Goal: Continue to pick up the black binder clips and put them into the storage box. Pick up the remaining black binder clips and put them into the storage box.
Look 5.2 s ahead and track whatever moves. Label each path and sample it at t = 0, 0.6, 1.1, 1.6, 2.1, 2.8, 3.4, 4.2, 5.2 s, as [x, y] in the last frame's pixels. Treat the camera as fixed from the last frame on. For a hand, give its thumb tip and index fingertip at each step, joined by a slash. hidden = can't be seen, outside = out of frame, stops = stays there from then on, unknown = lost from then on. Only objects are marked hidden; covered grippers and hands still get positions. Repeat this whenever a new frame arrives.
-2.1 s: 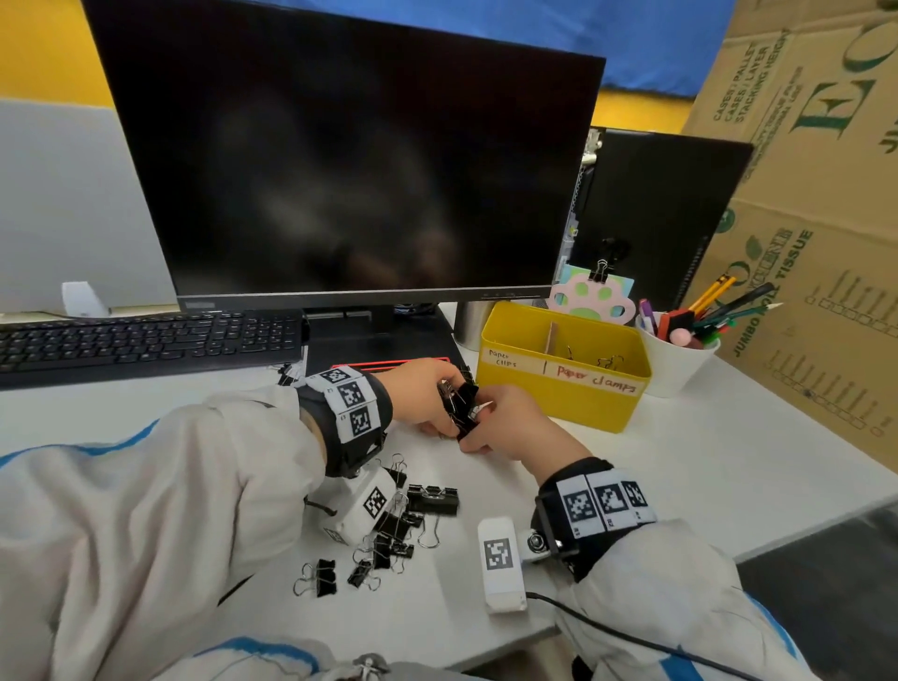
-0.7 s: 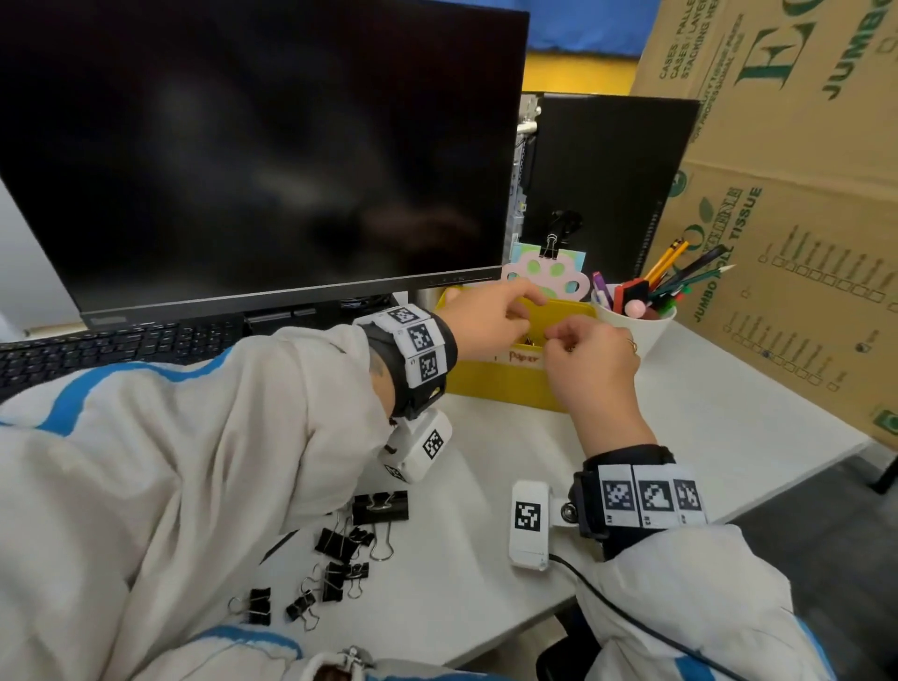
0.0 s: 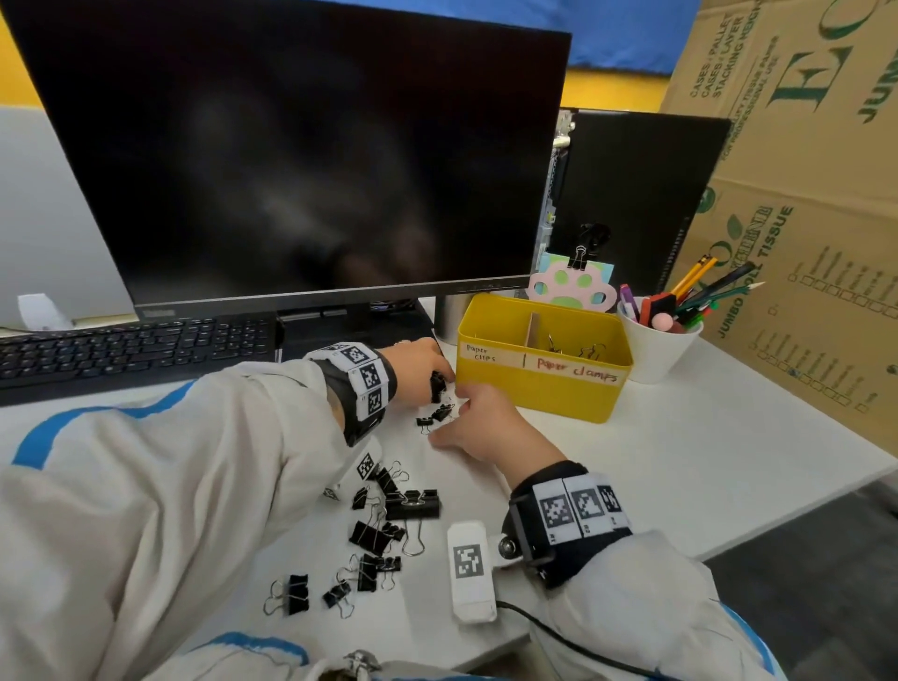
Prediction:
bunch of small black binder clips: [436, 414] [437, 424] [466, 389] [569, 324] hidden hidden hidden hidden hidden
bunch of mixed-size black binder clips: [389, 525] [389, 525] [389, 525] [389, 525] [389, 525] [395, 517] [450, 432] [573, 328] hidden
left hand: [420, 393]/[452, 375] [433, 458]/[442, 415] [474, 419]/[469, 390] [568, 329]/[573, 312] [522, 344]/[522, 345] [367, 571]/[392, 469] [445, 446]/[443, 409] [555, 337]/[569, 313] [434, 427]/[432, 413]
right hand: [429, 437]/[459, 389] [432, 442]/[436, 418] [473, 413]/[468, 392] [597, 326]/[589, 297] [525, 337]/[521, 324] [419, 549]/[397, 471] [456, 439]/[447, 422] [598, 332]/[584, 305] [551, 438]/[565, 432]

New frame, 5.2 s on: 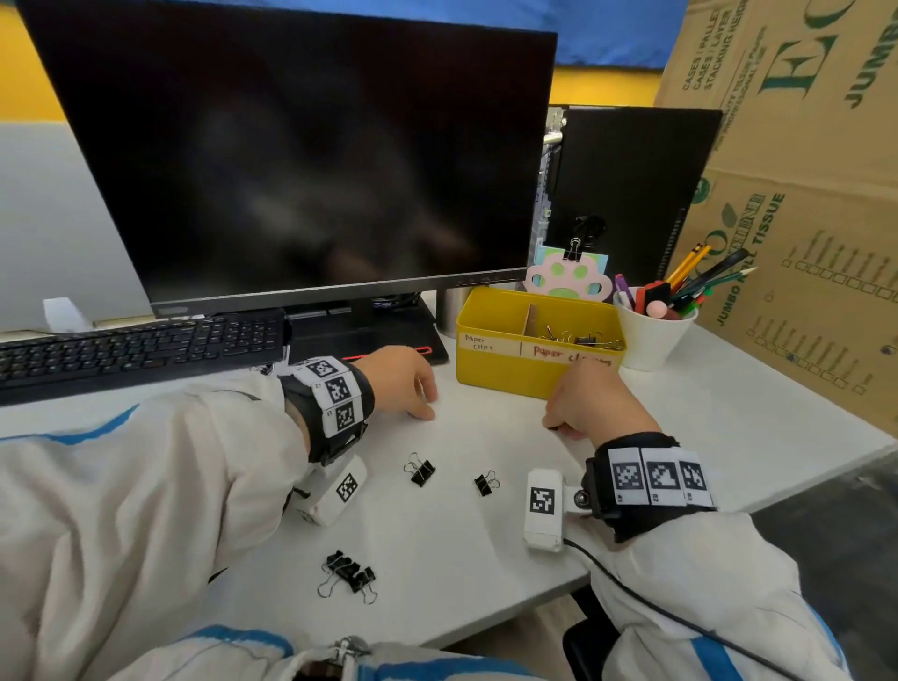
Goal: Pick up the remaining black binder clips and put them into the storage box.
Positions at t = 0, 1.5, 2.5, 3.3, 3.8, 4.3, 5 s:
tangled bunch of black binder clips: hidden hidden [324, 404] [414, 415] [515, 284] [574, 316] [539, 329]
left hand: [435, 415]/[433, 401] [558, 322]/[550, 312] [309, 445]/[321, 358] [418, 433]/[423, 403] [519, 303]/[519, 281] [581, 329]/[580, 307] [549, 354]/[531, 314]
right hand: [548, 423]/[562, 417] [562, 332]/[554, 322] [361, 613]/[305, 548] [425, 441]/[435, 414] [524, 301]/[547, 283] [597, 327]/[595, 297] [546, 326]/[536, 335]

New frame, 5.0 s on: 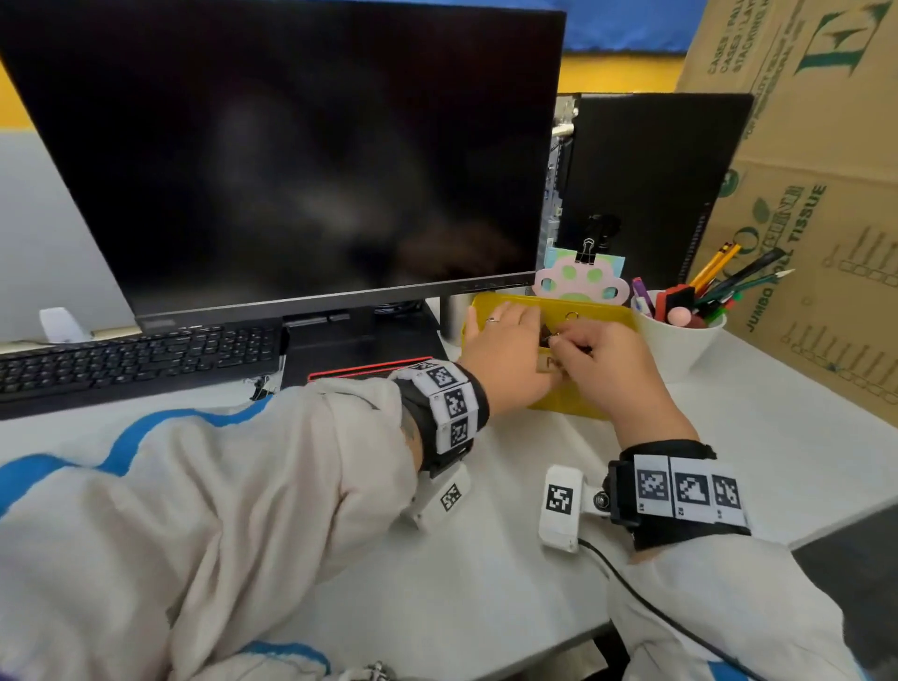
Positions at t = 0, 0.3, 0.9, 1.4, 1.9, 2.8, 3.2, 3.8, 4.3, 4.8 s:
tangled bunch of black binder clips: [549, 338] [543, 329] [571, 336] stops
black binder clip: hidden [399, 467] [400, 465] [392, 464] [375, 425] [414, 380] [429, 363] hidden hidden hidden
black binder clip: [261, 389] [262, 392] [263, 398] [263, 418] [263, 442] hidden hidden hidden hidden hidden
small black binder clip: hidden hidden [330, 399] [330, 399] [330, 399] [390, 364] [416, 348] hidden hidden hidden
left hand: [558, 368]/[539, 323] [425, 341]/[421, 321] [241, 389]/[252, 371] [274, 428]/[277, 388] [293, 432]/[276, 442] [301, 383]/[284, 396] [363, 352]/[366, 363] [557, 286]/[550, 295] [548, 303]/[554, 292] [589, 329]/[557, 312]
right hand: [555, 337]/[545, 347] [525, 329]/[530, 306] [386, 491]/[436, 414] [371, 488]/[365, 459] [366, 418]/[366, 399] [334, 393]/[342, 394] [420, 331]/[414, 344] [603, 281]/[596, 295] [635, 325]/[619, 300] [622, 327]/[614, 303]

